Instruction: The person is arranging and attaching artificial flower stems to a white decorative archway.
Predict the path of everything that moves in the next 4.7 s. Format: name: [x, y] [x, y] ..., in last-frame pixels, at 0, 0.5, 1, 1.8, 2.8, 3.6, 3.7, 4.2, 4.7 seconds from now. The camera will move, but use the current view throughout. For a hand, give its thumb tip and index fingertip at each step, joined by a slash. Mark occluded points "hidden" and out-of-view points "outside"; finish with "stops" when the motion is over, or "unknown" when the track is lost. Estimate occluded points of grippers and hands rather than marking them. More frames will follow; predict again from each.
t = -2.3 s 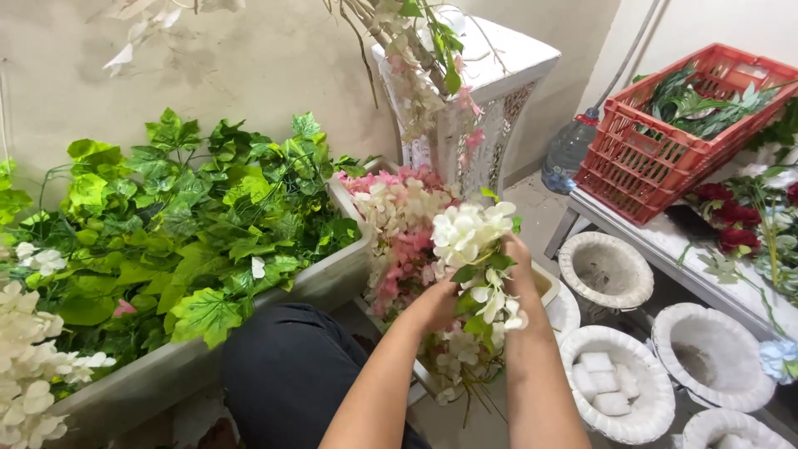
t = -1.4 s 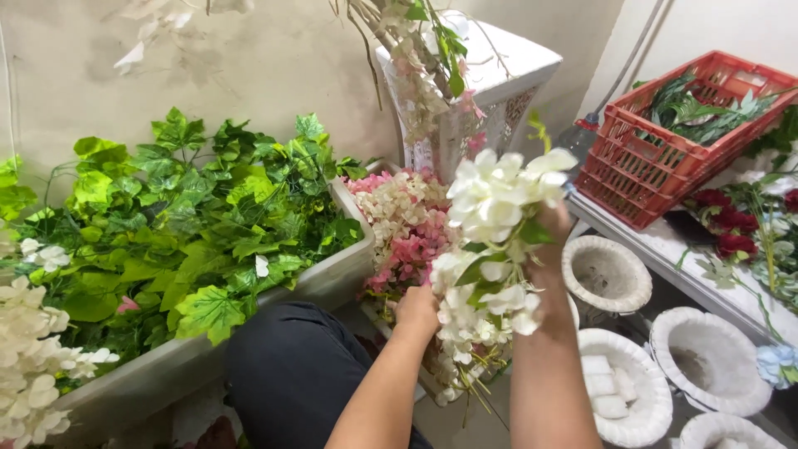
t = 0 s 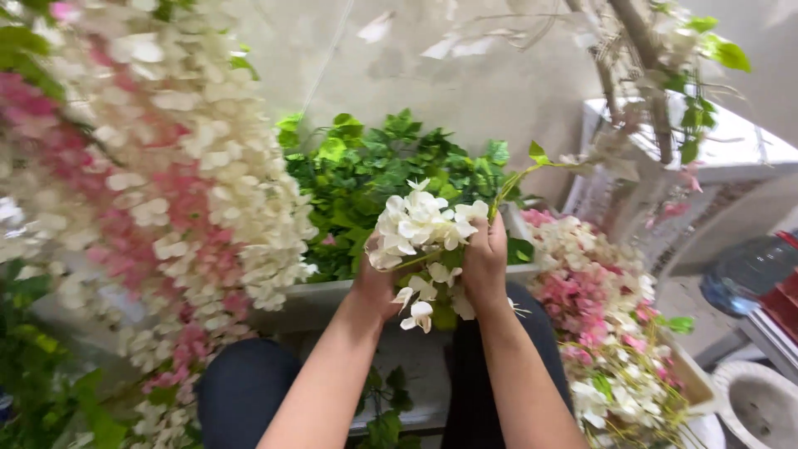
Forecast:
white artificial wisteria stem with green leaves: [430, 243] [376, 272] [369, 315] [395, 314] [392, 315] [380, 317] [382, 321] [383, 323] [401, 335]
left hand: [391, 217]/[420, 216] [356, 227]/[360, 217] [379, 266]/[387, 264] [403, 293]/[407, 296] [372, 257]/[378, 259] [385, 266]/[390, 267] [380, 261]/[384, 261] [376, 259]/[382, 260] [399, 273]/[410, 273]
right hand: [484, 216]/[470, 204] [408, 245]/[402, 235] [378, 294]/[380, 279] [403, 262]/[393, 265] [396, 277]/[387, 279] [395, 263]/[395, 258] [395, 271]/[395, 266] [414, 270]/[430, 228] [409, 251]/[404, 256]

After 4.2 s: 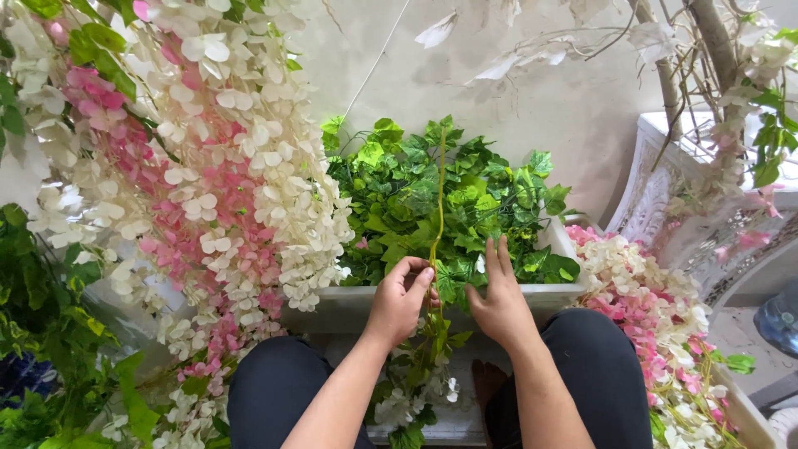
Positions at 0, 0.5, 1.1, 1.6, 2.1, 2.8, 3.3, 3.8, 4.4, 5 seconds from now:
white artificial wisteria stem with green leaves: [431, 337] [451, 351] [435, 350] [444, 358] [439, 357] [442, 357] [429, 358] [428, 355] [431, 352] [437, 349]
left hand: [429, 269]/[433, 270] [453, 286]/[463, 287] [438, 280]/[452, 287] [458, 286]/[469, 298] [456, 285]/[470, 292] [460, 287]/[477, 303] [455, 290]/[470, 305] [449, 282]/[464, 295] [452, 279]/[468, 293] [463, 275]/[474, 292]
right hand: [467, 285]/[486, 241] [463, 264]/[457, 269] [441, 230]/[436, 239] [461, 226]/[457, 236] [471, 227]/[462, 236] [480, 226]/[467, 234] [464, 241]/[463, 256] [464, 237]/[441, 254] [462, 234]/[436, 250] [467, 226]/[442, 241]

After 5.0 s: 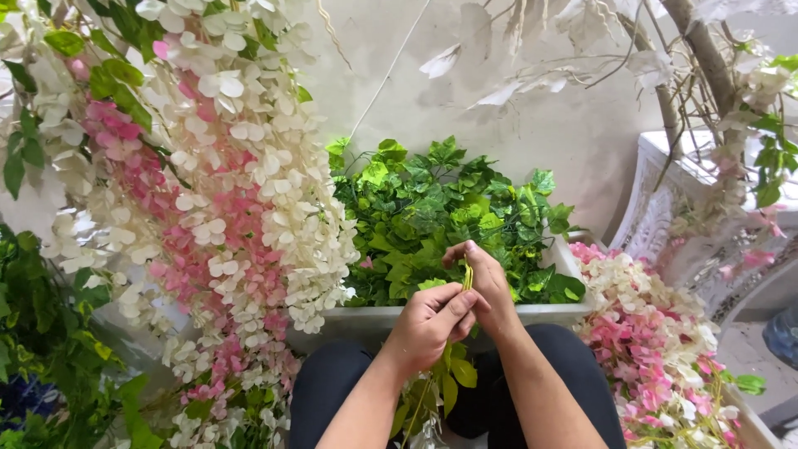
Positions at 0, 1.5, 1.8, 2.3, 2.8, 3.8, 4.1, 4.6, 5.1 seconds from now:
white artificial wisteria stem with green leaves: [444, 372] [429, 345] [440, 335] [451, 328] [439, 326] [449, 327] [459, 323] [465, 313] [466, 311]
left hand: [470, 298]/[480, 315] [424, 261]/[436, 267] [425, 264]/[430, 271] [428, 290]/[436, 283] [420, 278]/[430, 272] [433, 274]/[442, 272] [445, 282]/[448, 275] [439, 291]/[446, 286] [433, 299]/[446, 291]
right hand: [472, 249]/[448, 263] [434, 299]/[424, 301] [460, 279]/[445, 291] [468, 263]/[451, 268] [445, 275]/[433, 264] [444, 280]/[438, 272] [478, 275]/[464, 263] [495, 260]/[480, 252] [495, 260]/[483, 244]

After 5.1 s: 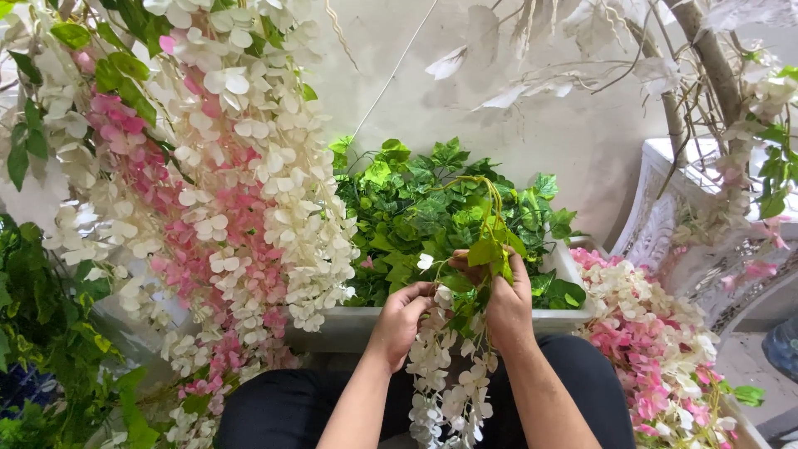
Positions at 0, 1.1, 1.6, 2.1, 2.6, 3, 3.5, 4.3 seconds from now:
white artificial wisteria stem with green leaves: [466, 312] [462, 317] [434, 305] [452, 314] [431, 323] [446, 309] stops
left hand: [433, 299]/[446, 291] [461, 291]/[450, 276] [404, 265]/[411, 254] [423, 283]/[433, 268] [431, 271]/[433, 264] [431, 244]/[438, 236] [440, 255]/[445, 225] [420, 266]/[428, 264]
right hand: [496, 261]/[484, 244] [466, 270]/[453, 268] [486, 262]/[470, 258] [492, 264]/[477, 253] [499, 261]/[487, 251] [480, 269]/[469, 260] [448, 290]/[448, 269] [465, 267]/[460, 279]

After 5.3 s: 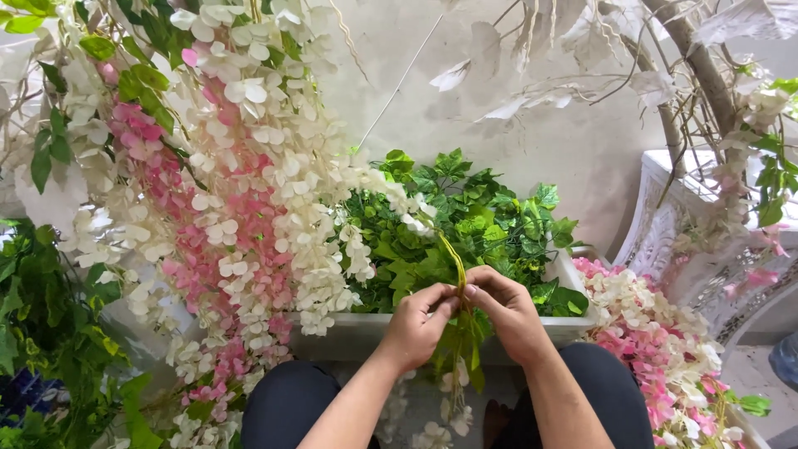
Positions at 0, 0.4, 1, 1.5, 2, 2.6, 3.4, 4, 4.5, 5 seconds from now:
white artificial wisteria stem with green leaves: [459, 331] [476, 336] [474, 338] [461, 347] [447, 349] [436, 336] [470, 347] [463, 354] [472, 352] [459, 346]
left hand: [453, 303]/[463, 301] [469, 326]/[475, 318] [466, 313]/[472, 298] [467, 309]/[474, 307] [457, 304]/[480, 302] [440, 284]/[449, 297] [466, 296]/[475, 298] [457, 293]/[484, 299] [463, 289]/[483, 301] [451, 281]/[472, 273]
right hand: [468, 290]/[461, 290] [483, 283]/[476, 290] [493, 271]/[478, 272] [472, 279]/[463, 272] [471, 268]/[469, 246] [470, 277]/[467, 276] [471, 272]/[468, 296] [474, 267]/[463, 273] [466, 261]/[448, 271] [456, 249]/[445, 251]

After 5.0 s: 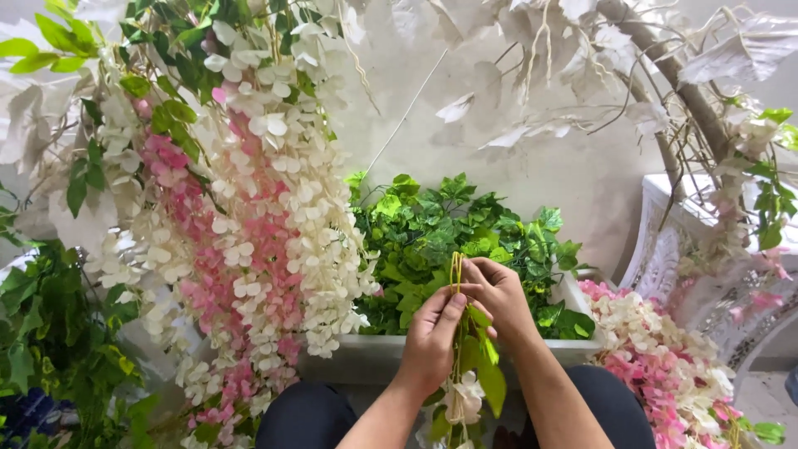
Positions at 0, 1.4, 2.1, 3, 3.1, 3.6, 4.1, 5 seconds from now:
white artificial wisteria stem with green leaves: [469, 362] [451, 327] [444, 313] [419, 250] [417, 239] [401, 197] [364, 80] outside
left hand: [461, 298]/[482, 290] [449, 317]/[457, 290] [446, 308]/[451, 279] [422, 194]/[427, 156] [422, 179]/[424, 138] [410, 129]/[413, 76] outside outside
right hand: [465, 267]/[455, 269] [431, 244]/[416, 226] [437, 262]/[434, 273] [412, 358]/[380, 313] [396, 339]/[370, 308] [381, 321]/[347, 279] [351, 209]/[340, 195] [254, 112]/[245, 106]

